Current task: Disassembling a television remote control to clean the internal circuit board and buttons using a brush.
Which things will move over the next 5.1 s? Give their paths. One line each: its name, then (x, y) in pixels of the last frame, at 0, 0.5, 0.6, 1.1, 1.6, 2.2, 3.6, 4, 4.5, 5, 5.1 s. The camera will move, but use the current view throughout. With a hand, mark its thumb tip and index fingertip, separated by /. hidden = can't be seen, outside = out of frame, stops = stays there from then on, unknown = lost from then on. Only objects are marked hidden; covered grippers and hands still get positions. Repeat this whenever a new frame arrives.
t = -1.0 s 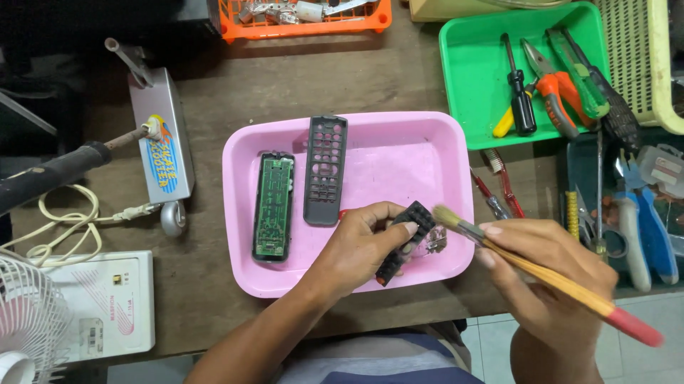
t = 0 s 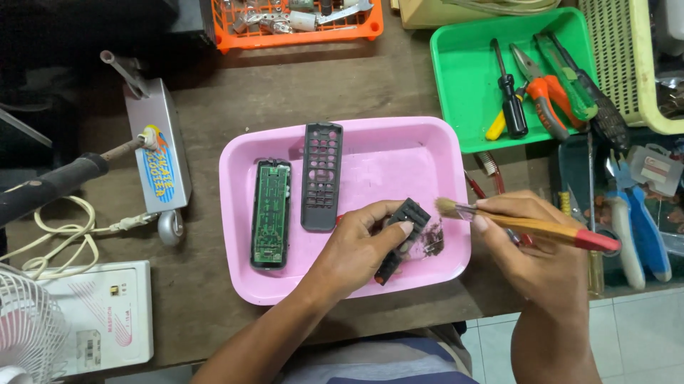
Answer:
black rubber remote keypad: (402, 240) (405, 238) (407, 242) (410, 244) (413, 246) (415, 242) (407, 245) (406, 237) (408, 240) stops
wooden paintbrush with red tip: (524, 225) (549, 235) (530, 238) (550, 278) (541, 245) (500, 252) (513, 260) (551, 247) (493, 247) (528, 245) (497, 244)
left hand: (408, 226)/(422, 215) (409, 224)/(423, 218) (412, 227)/(425, 220) (417, 230)/(431, 226) (418, 231)/(432, 230) (423, 234)/(435, 230) (403, 243)/(433, 224) (403, 235)/(428, 215) stops
right hand: (479, 220)/(481, 207) (493, 221)/(501, 207) (475, 229)/(478, 215) (495, 255)/(499, 239) (494, 232)/(501, 220) (464, 233)/(470, 224) (467, 253)/(471, 241) (484, 237)/(492, 220) (456, 232)/(463, 217) (472, 229)/(479, 212) (465, 231)/(468, 215)

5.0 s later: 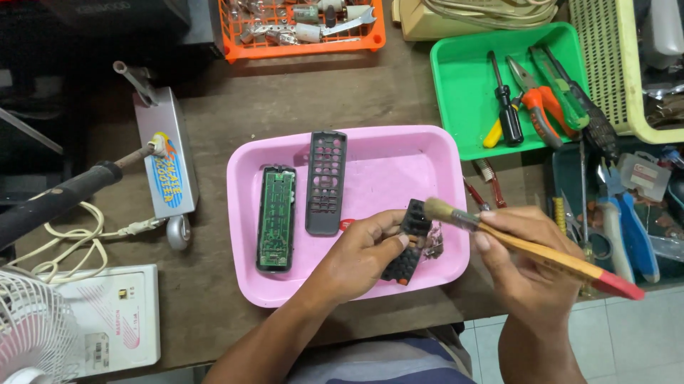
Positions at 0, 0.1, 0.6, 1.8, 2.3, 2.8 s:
black rubber remote keypad: (409, 242) (413, 244) (402, 237) (404, 226) (404, 223) (395, 222)
wooden paintbrush with red tip: (528, 249) (498, 247) (533, 232) (588, 221) (584, 228) (519, 189)
left hand: (408, 236)/(431, 215) (409, 237)/(432, 213) (400, 228)/(421, 216) (394, 228)/(415, 205) (395, 240)/(414, 201) (394, 218)/(405, 207)
right hand: (474, 233)/(481, 217) (467, 234)/(470, 219) (483, 231)/(483, 212) (544, 212)/(552, 204) (531, 220)/(538, 212) (514, 204)/(539, 224)

